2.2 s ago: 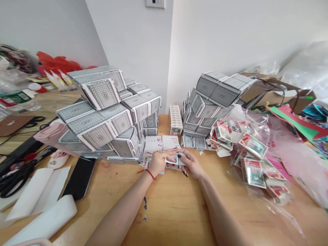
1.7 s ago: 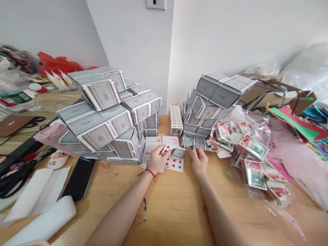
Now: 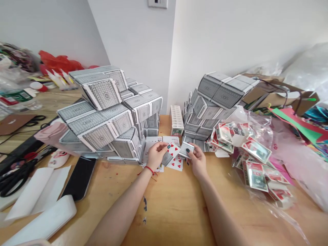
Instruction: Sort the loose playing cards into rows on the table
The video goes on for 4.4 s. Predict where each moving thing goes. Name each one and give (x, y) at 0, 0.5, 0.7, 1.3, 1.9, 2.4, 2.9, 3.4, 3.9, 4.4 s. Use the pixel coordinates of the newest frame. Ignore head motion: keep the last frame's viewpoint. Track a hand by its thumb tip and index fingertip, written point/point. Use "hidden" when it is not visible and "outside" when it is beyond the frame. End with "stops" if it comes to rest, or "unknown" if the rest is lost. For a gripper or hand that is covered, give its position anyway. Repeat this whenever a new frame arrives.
interlocked folded playing cards: (170, 154) (170, 155) (170, 157) (170, 165) (169, 164) (169, 164) (170, 164) (172, 154) (165, 146) (163, 146)
folded grey-backed playing card: (187, 150) (186, 150) (185, 151) (182, 155) (176, 161) (175, 162) (176, 162) (178, 152) hidden hidden
left hand: (168, 148)/(168, 145) (169, 148)/(169, 146) (170, 150)/(171, 149) (174, 156)/(176, 157) (167, 150)/(170, 148) (165, 149)/(168, 146) (168, 148)/(170, 148) (174, 154)/(174, 146) (167, 149)/(166, 138) (163, 145)/(164, 136)
right hand: (189, 151)/(190, 145) (188, 151)/(189, 143) (187, 152)/(189, 142) (184, 153)/(180, 153) (175, 161)/(173, 154) (174, 170)/(171, 152) (174, 170)/(174, 150) (177, 160)/(185, 145) (171, 171)/(172, 157) (177, 161)/(180, 163)

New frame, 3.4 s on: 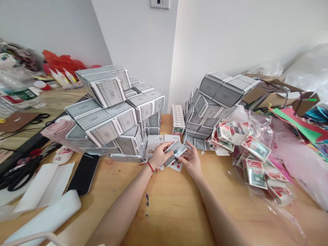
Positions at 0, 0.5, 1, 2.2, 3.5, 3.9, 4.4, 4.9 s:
interlocked folded playing cards: (173, 152) (166, 143) (165, 143) (161, 144) stops
red hearts playing card: (176, 165) (175, 162) (180, 156) (169, 163) stops
left hand: (175, 152)/(175, 144) (169, 147)/(168, 136) (165, 143)/(165, 134) (157, 137)/(163, 136) (160, 138)/(165, 137) (162, 139)/(161, 133) stops
right hand: (178, 158)/(186, 143) (172, 168)/(173, 155) (178, 159)/(181, 161) (170, 162)/(168, 161) (170, 161)/(171, 162) (169, 161)/(170, 161) stops

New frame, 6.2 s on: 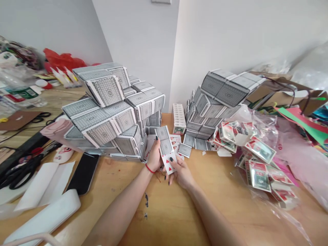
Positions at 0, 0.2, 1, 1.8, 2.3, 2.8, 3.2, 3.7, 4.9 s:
interlocked folded playing cards: (165, 141) (170, 137) (163, 146) (166, 148) (160, 146) (161, 146) (164, 148) (163, 147) (166, 146)
red hearts playing card: (170, 162) (173, 157) (168, 167) (170, 170) (167, 166) (167, 166) (169, 166) (167, 166) (179, 156)
left hand: (159, 138)/(167, 136) (163, 143)/(164, 133) (163, 141)/(167, 135) (165, 140)/(167, 137) (157, 135)/(163, 139) (157, 136)/(163, 140) (162, 138)/(167, 137) (155, 137)/(163, 133) (168, 145)/(159, 132)
right hand: (171, 160)/(168, 160) (178, 158)/(171, 153) (169, 163)/(173, 168) (169, 159)/(168, 164) (169, 164)/(167, 166) (168, 164)/(167, 168) (169, 162)/(168, 166) (168, 167)/(165, 166) (176, 157)/(171, 162)

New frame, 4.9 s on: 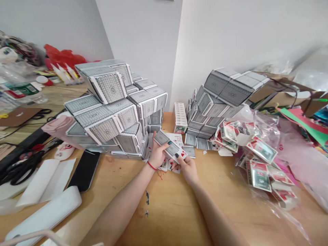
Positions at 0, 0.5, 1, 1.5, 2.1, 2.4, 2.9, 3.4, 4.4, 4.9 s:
interlocked folded playing cards: (167, 144) (168, 146) (166, 144) (170, 146) (170, 147) (170, 146) (172, 147) (170, 147) (173, 147) (173, 147)
left hand: (169, 143)/(160, 131) (175, 149)/(175, 136) (169, 143)/(172, 137) (175, 148)/(178, 143) (176, 148)/(179, 146) (180, 153)/(182, 145) (184, 165)/(187, 150) (179, 156)/(183, 148) (180, 155)/(174, 142) (179, 155)/(175, 143)
right hand: (177, 156)/(172, 161) (176, 156)/(174, 162) (186, 155)/(176, 157) (179, 158)/(176, 165) (177, 156)/(177, 164) (179, 154)/(179, 162) (184, 153)/(184, 166) (193, 150)/(191, 151) (189, 151)/(188, 152) (189, 149)/(187, 149)

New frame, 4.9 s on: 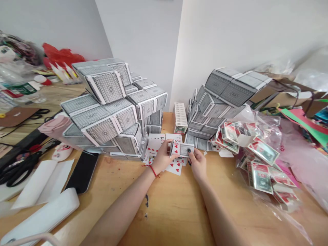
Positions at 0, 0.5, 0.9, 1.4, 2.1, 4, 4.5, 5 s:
interlocked folded playing cards: (173, 148) (174, 148) (168, 144) (164, 141) (161, 141) (168, 146) (162, 141) (160, 140)
folded grey-backed playing card: (187, 150) (185, 150) (182, 153) (179, 155) (178, 155) (181, 148) (173, 141) (171, 141)
red hearts playing card: (175, 167) (175, 167) (175, 167) (175, 167) (175, 167) (175, 167) (174, 163) (181, 153)
left hand: (179, 156)/(175, 144) (180, 157)/(175, 144) (172, 146)/(174, 145) (170, 144)/(174, 146) (169, 143)/(173, 143) (174, 147)/(176, 150) (168, 142)/(169, 152) (167, 139)/(167, 148)
right hand: (189, 150)/(187, 150) (188, 151)/(186, 151) (183, 153)/(185, 146) (180, 154)/(182, 151) (178, 154)/(181, 151) (189, 153)/(190, 145) (171, 170)/(175, 157) (185, 155)/(184, 160)

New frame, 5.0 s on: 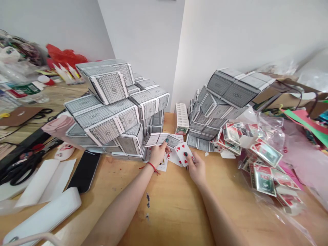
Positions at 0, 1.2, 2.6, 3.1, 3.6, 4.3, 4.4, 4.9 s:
interlocked folded playing cards: (161, 140) (165, 141) (168, 145) (169, 145) (171, 147) stops
folded grey-backed playing card: (173, 141) (174, 145) (175, 149) stops
red hearts playing card: (183, 154) (182, 158) (182, 160) (184, 160) (183, 161) (184, 157) stops
left hand: (168, 140)/(169, 149) (169, 142)/(168, 152) (170, 145)/(169, 156) (171, 145)/(170, 155) (174, 147)/(173, 155) stops

